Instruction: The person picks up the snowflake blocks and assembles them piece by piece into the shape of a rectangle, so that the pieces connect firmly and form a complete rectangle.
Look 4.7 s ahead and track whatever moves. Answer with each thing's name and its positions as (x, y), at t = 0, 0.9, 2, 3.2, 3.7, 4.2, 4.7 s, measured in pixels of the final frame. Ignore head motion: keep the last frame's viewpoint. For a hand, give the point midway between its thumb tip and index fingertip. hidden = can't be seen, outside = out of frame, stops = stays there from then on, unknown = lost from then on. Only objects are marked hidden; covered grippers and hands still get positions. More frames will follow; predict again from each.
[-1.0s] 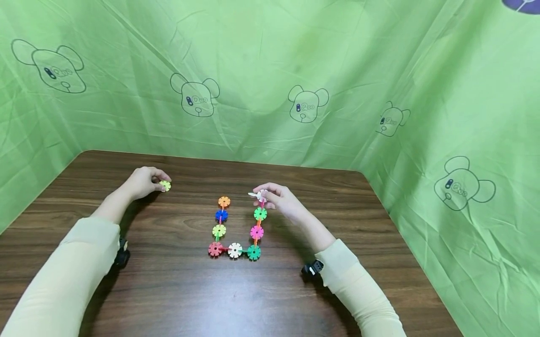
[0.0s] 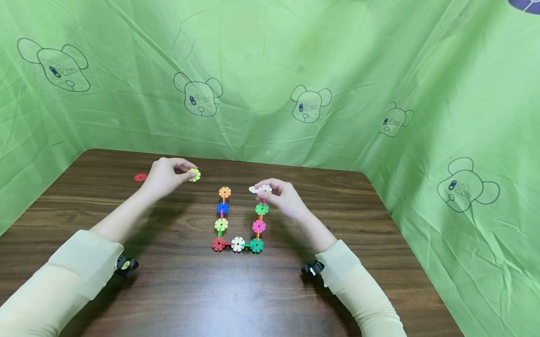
yellow-green snowflake block: (195, 175) (225, 181) (244, 189) stops
left hand: (193, 171) (223, 179) (243, 187) (243, 190) (230, 180) (191, 172) (157, 169)

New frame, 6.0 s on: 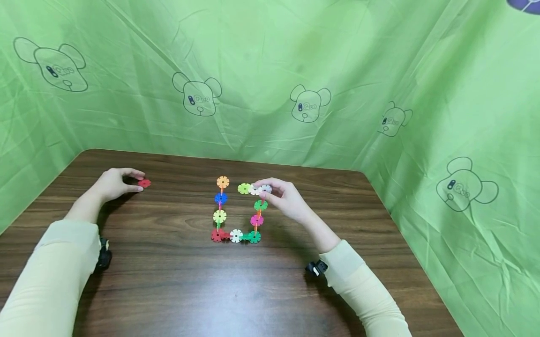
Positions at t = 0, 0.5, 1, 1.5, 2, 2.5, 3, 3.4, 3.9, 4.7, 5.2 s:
multicolored snowflake block assembly: (240, 213) (240, 214) (240, 214) (241, 215) (243, 213) (241, 206) (241, 201) stops
red snowflake block: (144, 183) (148, 186) (148, 185) (153, 178) (167, 173) (190, 175) (213, 180) (226, 186) (234, 188) (238, 192) (241, 192)
left hand: (139, 182) (142, 185) (145, 186) (148, 178) (164, 170) (187, 171) (210, 176) (223, 182) (232, 184) (237, 187) (239, 187)

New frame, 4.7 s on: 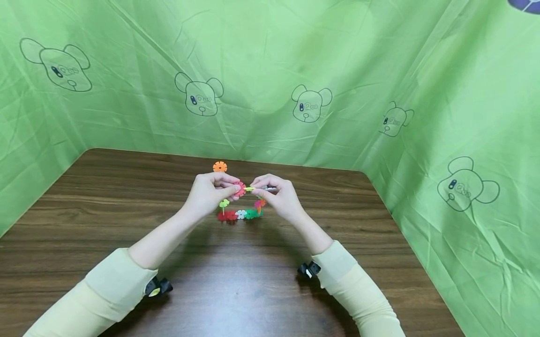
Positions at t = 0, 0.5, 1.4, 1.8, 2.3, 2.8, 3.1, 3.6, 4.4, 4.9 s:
multicolored snowflake block assembly: (241, 200) (242, 200) (248, 199) (248, 198) (248, 199) (249, 201) (249, 202) (253, 205) (261, 198) (262, 192)
yellow-green snowflake block: (249, 189) (249, 190) (255, 185) (255, 184) (257, 181) (255, 183) (256, 185) (259, 186) (274, 177) (282, 171)
red snowflake block: (240, 189) (242, 189) (245, 185) (245, 184) (247, 179) (246, 182) (246, 185) (248, 187) (264, 175) (273, 166)
left hand: (238, 186) (241, 186) (220, 166) (225, 165) (228, 174) (232, 180) (232, 182) (235, 184) (227, 191) (224, 201)
right hand: (251, 191) (252, 191) (257, 186) (256, 185) (257, 180) (255, 183) (251, 187) (249, 190) (266, 177) (275, 171)

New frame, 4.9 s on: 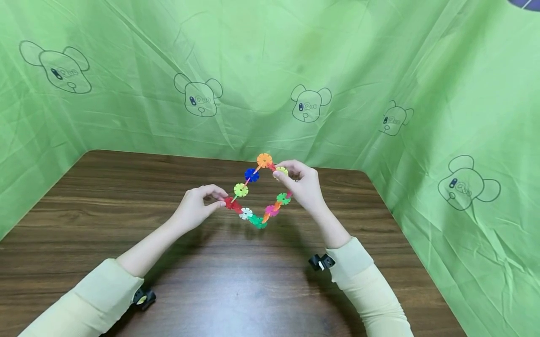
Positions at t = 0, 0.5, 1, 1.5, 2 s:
multicolored snowflake block assembly: (262, 192) (257, 198) (249, 205) (246, 207) (243, 209)
yellow-green snowflake block: (281, 171) (281, 188) (274, 202) (271, 207) (267, 209)
red snowflake block: (272, 166) (279, 179) (275, 192) (271, 197) (267, 200)
left hand: (224, 201) (218, 192) (217, 185) (217, 185) (216, 191)
right hand: (274, 171) (280, 175) (271, 188) (268, 193) (265, 196)

